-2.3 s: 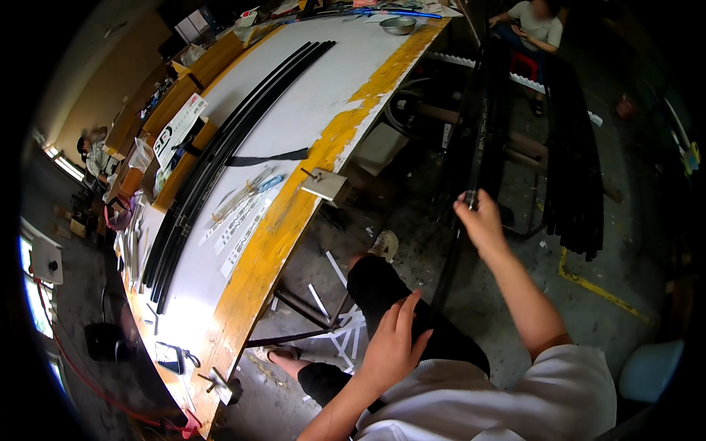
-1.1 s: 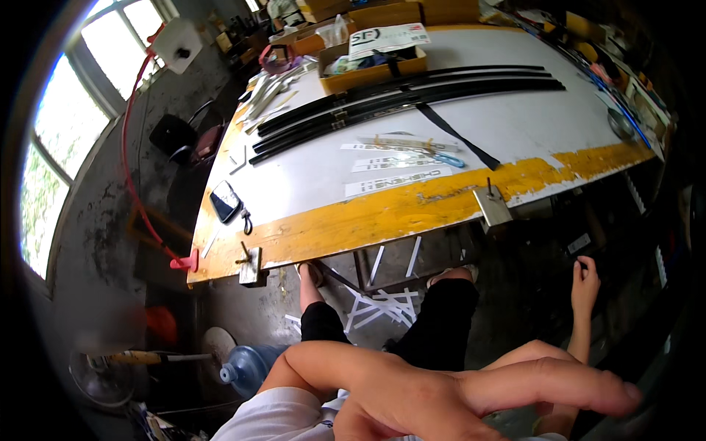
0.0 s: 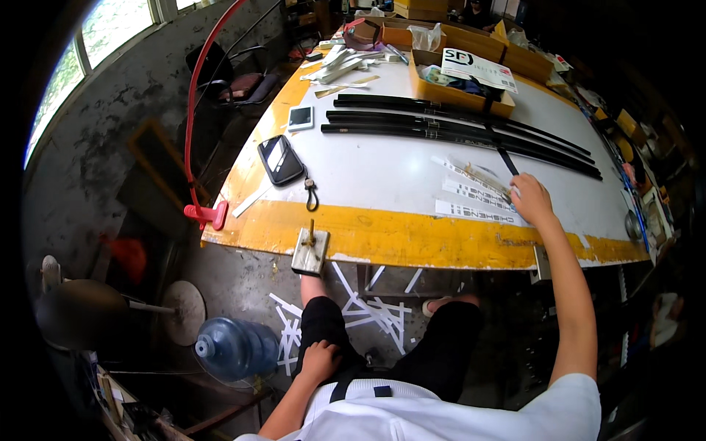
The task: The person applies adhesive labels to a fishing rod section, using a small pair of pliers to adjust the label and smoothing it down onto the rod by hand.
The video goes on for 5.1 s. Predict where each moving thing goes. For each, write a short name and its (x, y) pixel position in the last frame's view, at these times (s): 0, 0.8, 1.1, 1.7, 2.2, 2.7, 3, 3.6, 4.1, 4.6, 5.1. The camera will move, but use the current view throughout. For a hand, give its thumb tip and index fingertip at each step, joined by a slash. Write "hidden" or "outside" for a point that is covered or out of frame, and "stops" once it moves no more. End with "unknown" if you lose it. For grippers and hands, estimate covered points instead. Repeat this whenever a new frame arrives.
black fishing rod section with gold lettering: (474, 141) (475, 149) (489, 134) (446, 223) (444, 234) (422, 240) (423, 247) (439, 250) (427, 240) stops
clear label with gold CHISHENG lettering: (478, 213) (478, 213) (478, 213) (478, 213) (478, 213) (478, 213) (478, 213) (478, 213) (470, 215) (487, 204) (372, 309)
white label backing strip: (478, 213) (478, 213) (478, 213) (478, 213) (478, 213) (478, 213) (478, 213) (478, 213) (470, 215) (487, 204) (372, 309)
left hand: (340, 357)/(337, 350) (333, 352)/(332, 346) (342, 346)/(346, 338) (395, 282)/(400, 264) (388, 246)/(397, 217) (388, 247)/(402, 228) (374, 251)/(386, 233) (357, 250)/(369, 231) (359, 294)/(374, 283) (394, 324)/(413, 312) (424, 309)/(443, 281)
right hand: (516, 192)/(514, 186) (509, 157)/(504, 147) (530, 150)/(525, 137) (515, 238)/(513, 228) (501, 242)/(500, 237) (502, 248)/(500, 240) (484, 253)/(484, 243) (520, 232)/(521, 227) (511, 224)/(515, 217) (531, 206)/(529, 203) (450, 315)/(446, 295)

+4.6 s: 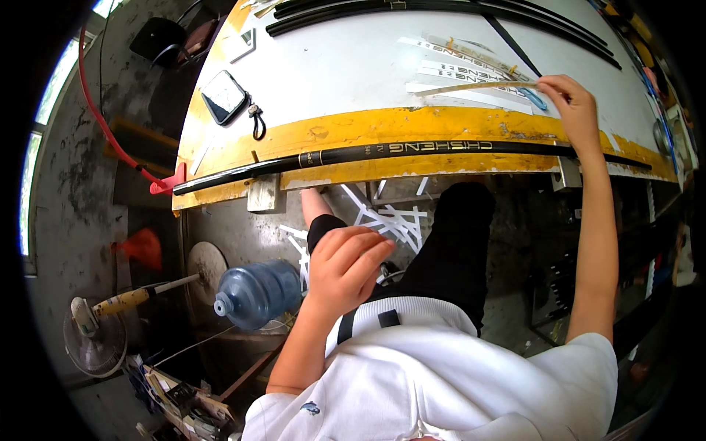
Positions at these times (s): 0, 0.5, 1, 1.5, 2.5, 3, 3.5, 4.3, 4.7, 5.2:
clear label with gold CHISHENG lettering: (480, 85) (322, 255) (301, 294) (301, 307) (306, 301) (319, 304) (319, 291) (343, 285) (367, 300) (372, 311)
white label backing strip: (480, 85) (322, 255) (301, 294) (301, 307) (306, 301) (302, 310) (296, 297) hidden hidden hidden
left hand: (374, 258)/(391, 242) (382, 255)/(414, 205) (371, 281)/(381, 222) (377, 291)/(381, 261) (375, 283)/(371, 266) (360, 277)/(359, 283) (346, 270)/(342, 267) (269, 273)/(258, 268) (279, 265)/(275, 252) (398, 309)/(390, 291)
right hand: (542, 89)/(540, 84) (431, 253)/(418, 227) (404, 269)/(383, 251) (407, 275)/(393, 272) (402, 272)/(390, 275) (410, 279)/(404, 280) (408, 276)/(396, 278) (479, 251)/(471, 262) (459, 265)/(460, 266) (476, 295)/(492, 276)

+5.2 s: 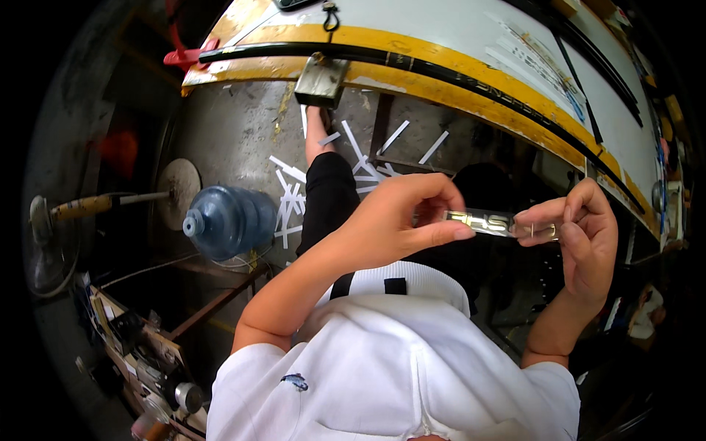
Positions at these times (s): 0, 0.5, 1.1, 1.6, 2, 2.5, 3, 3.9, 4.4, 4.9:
clear label with gold CHISHENG lettering: (463, 220) (504, 165) (507, 108) stops
left hand: (460, 237)/(453, 216) (484, 165)/(465, 165) (490, 98)/(468, 96) (491, 102)/(479, 97) (481, 99)/(476, 96) (478, 98)/(473, 97) (480, 99)/(472, 97) (482, 98)/(473, 98) (484, 99)/(477, 97) (488, 102)/(480, 97)
right hand: (568, 220)/(570, 213) (577, 183)/(587, 181) (561, 133)/(573, 128) (555, 138)/(568, 127) (547, 142)/(558, 126) (547, 145)/(559, 127) (548, 145)/(560, 125) stops

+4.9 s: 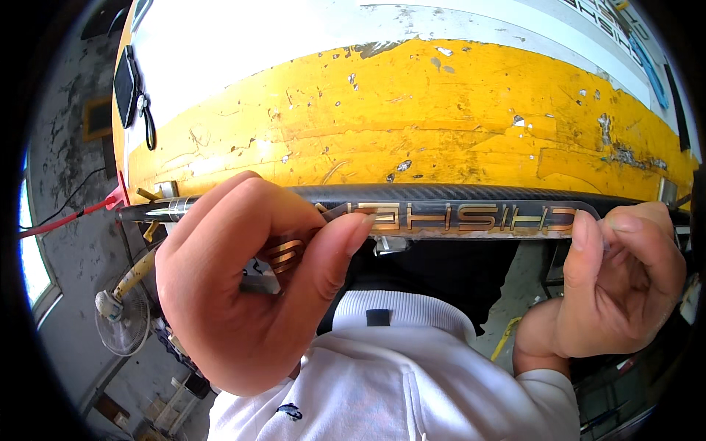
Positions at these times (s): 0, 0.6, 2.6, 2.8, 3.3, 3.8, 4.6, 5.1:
right hand: (586, 225)/(615, 215) (579, 224)/(614, 219) (579, 228)/(597, 220) (583, 228)/(601, 220) (552, 249)/(545, 199) (535, 250)/(543, 192) (554, 238)/(583, 180) (543, 237)/(574, 175)

